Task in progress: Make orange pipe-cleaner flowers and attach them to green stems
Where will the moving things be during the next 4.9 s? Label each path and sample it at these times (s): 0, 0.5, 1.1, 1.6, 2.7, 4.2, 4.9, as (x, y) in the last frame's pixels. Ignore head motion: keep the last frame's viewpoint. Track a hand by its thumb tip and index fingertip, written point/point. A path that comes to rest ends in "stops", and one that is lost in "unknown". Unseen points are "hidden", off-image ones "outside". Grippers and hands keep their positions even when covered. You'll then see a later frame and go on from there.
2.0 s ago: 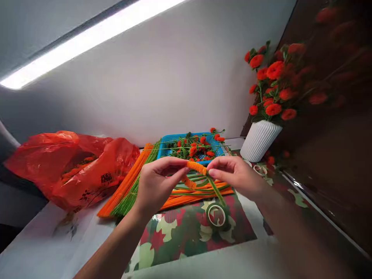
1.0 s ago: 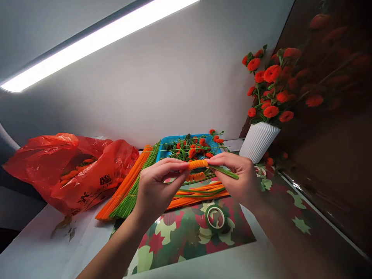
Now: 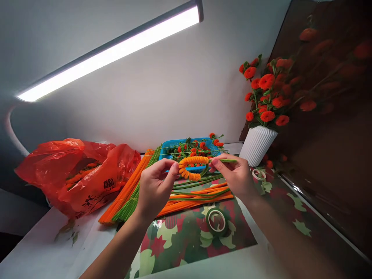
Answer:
orange pipe-cleaner flower with green stem: (193, 163) (193, 156) (193, 192) (200, 192) (211, 200) (203, 176) (203, 181)
left hand: (178, 165)/(180, 172) (152, 154)/(155, 160) (197, 182)/(201, 188) (204, 177)/(202, 191) (221, 191)/(222, 205) (199, 187)/(185, 200) (200, 196)/(192, 208)
right hand: (212, 159)/(211, 166) (219, 154)/(219, 163) (197, 169)/(200, 177) (198, 167)/(196, 173) (212, 148)/(216, 154) (199, 178)/(197, 174) (195, 190)/(197, 192)

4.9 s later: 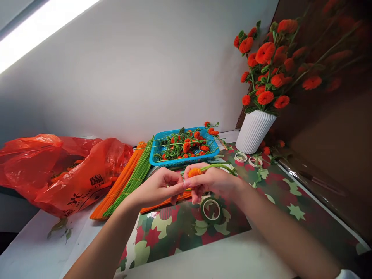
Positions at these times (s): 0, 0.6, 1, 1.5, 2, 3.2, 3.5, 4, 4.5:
orange pipe-cleaner flower with green stem: (195, 173) (193, 177) (194, 177) (192, 180) (187, 169) (185, 165) (187, 162) (195, 173) (197, 173)
left hand: (191, 189)/(184, 200) (183, 191)/(167, 201) (179, 189)/(164, 201) (175, 193)/(159, 205) (172, 182)/(159, 198) (186, 171)/(185, 158) (179, 162)/(178, 175) (181, 168)/(170, 187) (178, 164)/(167, 185)
right hand: (184, 183)/(187, 185) (188, 169)/(188, 178) (187, 169)/(190, 179) (188, 173)/(190, 181) (194, 155)/(184, 166) (191, 159)/(192, 163) (192, 160)/(189, 154) (183, 183)/(186, 176) (181, 185)/(189, 174)

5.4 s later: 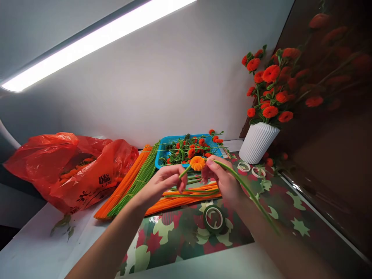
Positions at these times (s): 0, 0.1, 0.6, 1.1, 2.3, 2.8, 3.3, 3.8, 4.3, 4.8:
orange pipe-cleaner flower with green stem: (198, 164) (198, 167) (194, 177) (194, 181) (195, 185) (191, 212) (193, 214) stops
left hand: (181, 176)/(183, 187) (174, 174)/(191, 184) (192, 184)/(186, 191) (192, 185)/(189, 189) (191, 188)/(191, 190) (192, 221)/(196, 201) (195, 223)/(193, 205) (191, 220)/(194, 208) (194, 224)/(196, 222) (192, 223)/(194, 222)
right hand: (207, 160)/(206, 174) (207, 162)/(207, 176) (199, 172)/(196, 173) (200, 170)/(196, 176) (202, 182)/(203, 181) (194, 208)/(198, 205) (197, 206)/(199, 207) stops

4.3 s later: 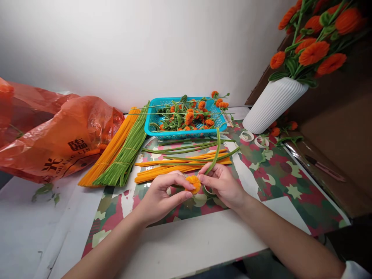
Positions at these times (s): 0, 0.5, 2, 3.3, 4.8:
orange pipe-cleaner flower with green stem: (193, 184) (191, 185) (189, 176) (182, 179) (188, 176)
left hand: (191, 192)/(194, 192) (189, 192)/(191, 191) (191, 179)/(187, 172) (191, 180)/(196, 179) (184, 172)/(195, 173)
right hand: (198, 177)/(200, 175) (196, 178)/(198, 176) (194, 178)/(199, 176) (200, 179)/(190, 173) (199, 176)/(196, 180)

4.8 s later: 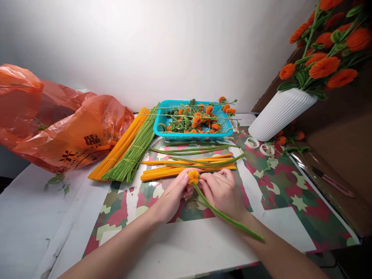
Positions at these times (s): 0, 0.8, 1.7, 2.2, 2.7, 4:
orange pipe-cleaner flower with green stem: (193, 177) (196, 179) (194, 183) (195, 185) (197, 184) (204, 202)
left hand: (190, 173)/(199, 175) (196, 179)/(205, 179) (197, 183)/(206, 173) (195, 190)/(206, 171) (196, 192)/(210, 174) (203, 217)/(209, 190)
right hand: (204, 179)/(200, 182) (197, 187)/(202, 192) (202, 186)/(204, 198) (201, 186)/(206, 199) (201, 181)/(203, 194) (205, 200)/(217, 204)

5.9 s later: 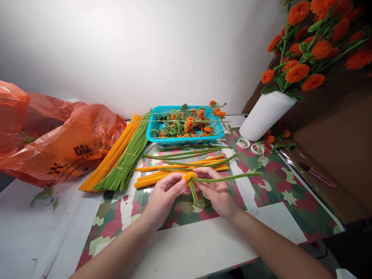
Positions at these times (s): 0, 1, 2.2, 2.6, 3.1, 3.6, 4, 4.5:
orange pipe-cleaner flower with green stem: (189, 177) (191, 185) (192, 188) (193, 188) (195, 192) (192, 186) stops
left hand: (187, 181)/(189, 179) (188, 181)/(192, 179) (189, 186)/(186, 190) (194, 196)/(192, 187) (194, 202)/(192, 185) (191, 194)/(191, 181) (188, 193)/(192, 185) (185, 191)/(193, 187)
right hand: (197, 181)/(194, 175) (197, 180)/(195, 181) (192, 193)/(193, 190) (195, 197)/(197, 188) (200, 190)/(189, 186) (194, 190)/(197, 188) (196, 187)/(195, 186) (196, 189)/(197, 189)

